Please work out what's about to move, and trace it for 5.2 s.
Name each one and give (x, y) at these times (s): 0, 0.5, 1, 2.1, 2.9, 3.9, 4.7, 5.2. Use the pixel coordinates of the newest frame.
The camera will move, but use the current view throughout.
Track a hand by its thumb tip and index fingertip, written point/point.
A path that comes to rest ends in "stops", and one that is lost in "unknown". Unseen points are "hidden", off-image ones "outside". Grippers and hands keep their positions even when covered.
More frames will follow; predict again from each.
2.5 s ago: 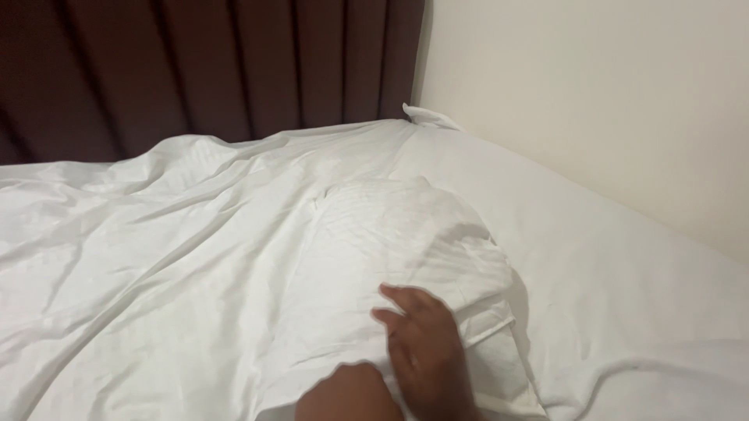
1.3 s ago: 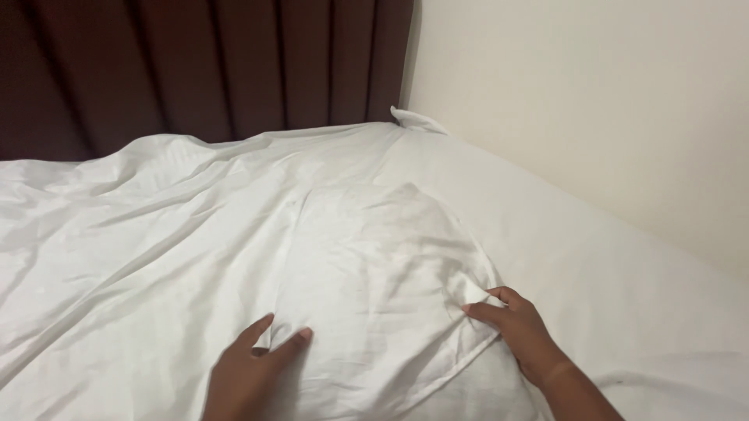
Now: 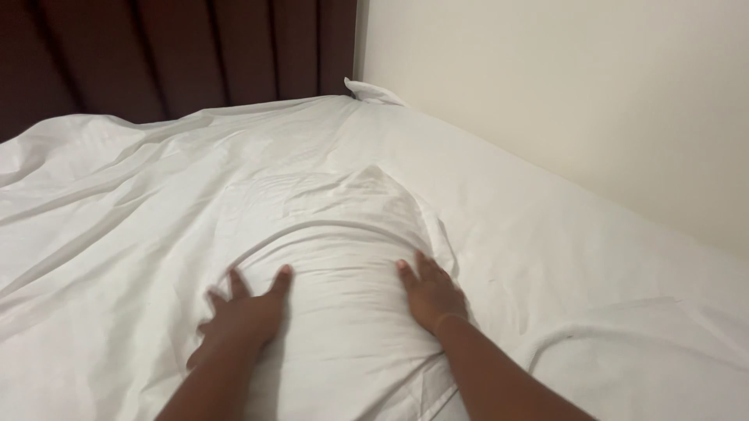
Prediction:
white pillow in striped pillowcase: (337, 306) (328, 293) (336, 272) (337, 261) (334, 276) (327, 308) (328, 353) (332, 354)
left hand: (285, 268)/(224, 273) (312, 222)/(314, 204) (332, 221)/(303, 201) (317, 259)/(287, 232) (271, 237)/(246, 234) (291, 307)/(256, 291) outside/(407, 392) outside/(468, 404)
right hand: (402, 264)/(422, 254) (330, 213)/(327, 199) (348, 211)/(359, 195) (297, 206)/(308, 187) (372, 202)/(390, 191) (411, 322)/(407, 290) (420, 403)/(408, 362) (481, 384)/(470, 344)

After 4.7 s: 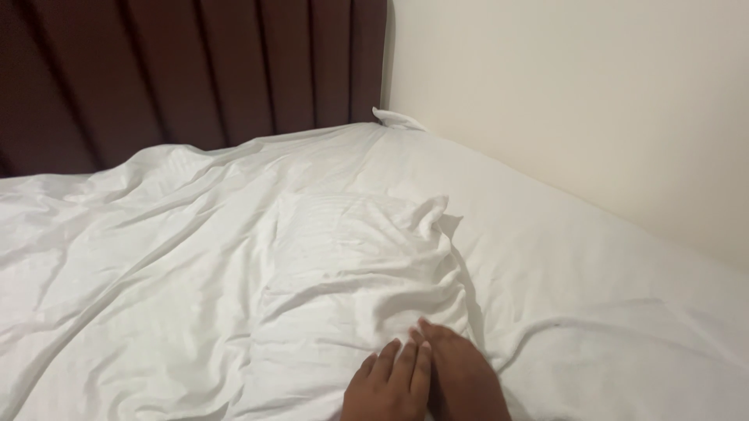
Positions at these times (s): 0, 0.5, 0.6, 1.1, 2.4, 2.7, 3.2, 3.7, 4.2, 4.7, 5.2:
white pillow in striped pillowcase: (363, 318) (366, 322) (365, 320) (368, 313) (370, 314) (367, 314) (362, 311) (368, 313) (369, 309) (367, 308) (370, 333)
left hand: (418, 373)/(420, 347) (454, 412)/(463, 354) (450, 407)/(453, 333) (418, 310)/(422, 280) (413, 383)/(415, 363) (412, 377)/(411, 365) (367, 398)/(372, 355) (286, 364)/(314, 334) (281, 364)/(296, 317) (285, 319)/(259, 309) (257, 321)/(255, 323)
right hand: (431, 360)/(421, 328) (481, 354)/(473, 323) (483, 356)/(477, 329) (500, 388)/(491, 354) (426, 398)/(440, 375) (465, 401)/(460, 344) (473, 370)/(453, 337) (390, 363)/(408, 322) (445, 337)/(446, 328) (441, 306)/(454, 301) (492, 333)/(497, 336)

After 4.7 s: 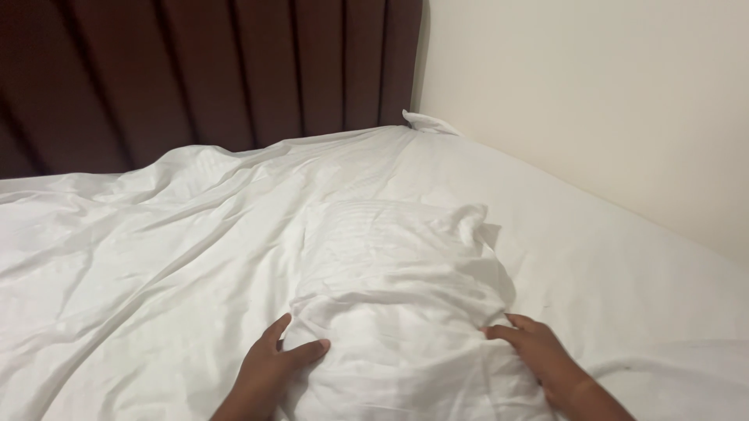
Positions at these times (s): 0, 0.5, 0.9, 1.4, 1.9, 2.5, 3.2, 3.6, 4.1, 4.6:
white pillow in striped pillowcase: (404, 325) (411, 353) (412, 347) (410, 334) (411, 326) (405, 328) (408, 335) (406, 328) (410, 333) (398, 335)
left hand: (326, 339)/(294, 325) (300, 344)/(296, 344) (405, 294)/(401, 279) (383, 273)/(351, 265) (390, 261)/(387, 254) (357, 273)/(353, 268) (316, 268)/(291, 249) (396, 303)/(386, 281) (335, 309)/(300, 316) (284, 300)/(269, 311)
right hand: (491, 329)/(500, 321) (551, 361)/(555, 364) (419, 296)/(417, 279) (473, 291)/(486, 288) (419, 274)/(411, 261) (460, 275)/(461, 271) (484, 266)/(497, 255) (403, 303)/(407, 282) (480, 304)/(495, 313) (515, 320)/(510, 318)

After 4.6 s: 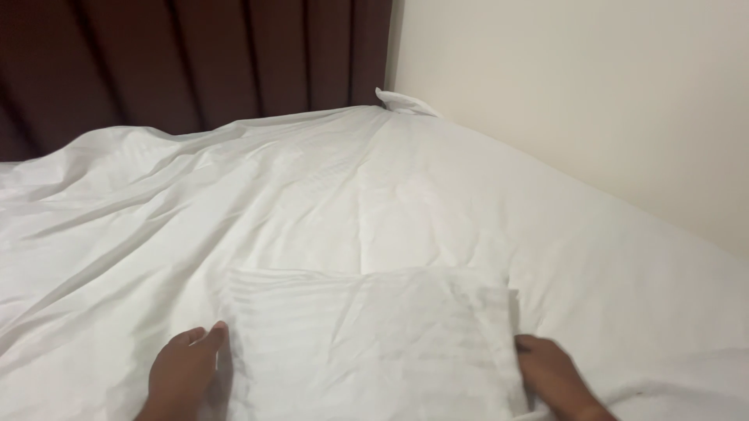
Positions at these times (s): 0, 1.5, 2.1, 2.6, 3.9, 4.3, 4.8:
white pillow in striped pillowcase: (372, 357) (355, 346) (365, 345) (368, 349) (383, 329) (392, 331) (393, 325)
left hand: (224, 324)/(208, 337) (472, 247)/(463, 246) (467, 233)/(442, 238) (455, 247)/(438, 243) (367, 222)/(366, 231) (405, 260)/(391, 256) (391, 266)/(384, 262)
right hand: (513, 343)/(507, 338) (524, 306)/(517, 323) (522, 303)/(540, 330) (521, 349)/(534, 342) (545, 318)/(548, 328) (507, 270)/(509, 256) (437, 278)/(431, 268)

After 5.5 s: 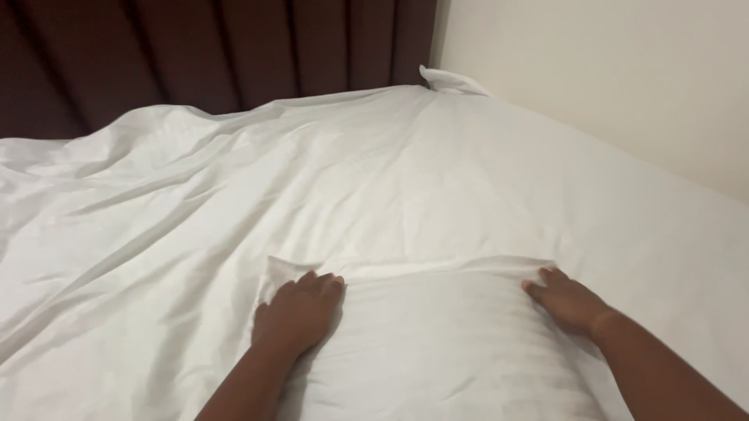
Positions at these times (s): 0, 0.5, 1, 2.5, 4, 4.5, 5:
white pillow in striped pillowcase: (421, 351) (409, 341) (405, 363) (433, 405) (426, 412) outside (452, 380)
left hand: (342, 283)/(333, 278) (303, 290)/(303, 272) (255, 276)/(242, 250) (406, 336)/(392, 301) (247, 396)/(214, 359) (279, 379)/(260, 419) (305, 294)/(271, 274)
right hand: (525, 281)/(540, 265) (341, 284)/(354, 282) (358, 279)/(371, 284) (455, 374)/(461, 319) (581, 392)/(595, 356) (591, 391)/(565, 415) (567, 307)/(561, 309)

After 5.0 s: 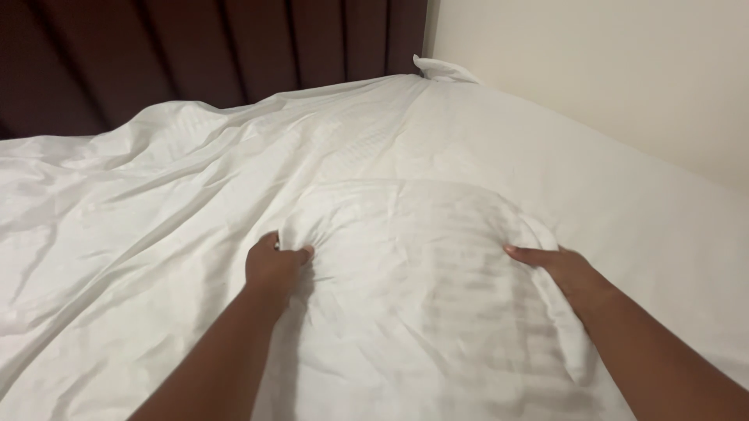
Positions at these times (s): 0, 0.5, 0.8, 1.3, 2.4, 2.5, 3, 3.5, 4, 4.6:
white pillow in striped pillowcase: (421, 306) (418, 308) (407, 316) (396, 288) (393, 259) (393, 259) (404, 260) (410, 277) (401, 280) (412, 286)
left hand: (312, 254)/(285, 241) (401, 289)/(394, 258) (357, 305)/(330, 274) (273, 254)/(253, 252) (340, 177)/(325, 163) (376, 186)/(372, 174) (365, 242)/(355, 219) (344, 306)/(329, 279) (377, 311)/(366, 279) (369, 296)/(336, 273)
right hand: (507, 252)/(510, 258) (411, 287)/(413, 254) (447, 298)/(459, 266) (516, 244)/(529, 253) (455, 182)/(457, 173) (413, 183)/(413, 175) (412, 243)/(423, 222) (419, 242)/(435, 220) (401, 292)/(395, 274) (420, 284)/(433, 250)

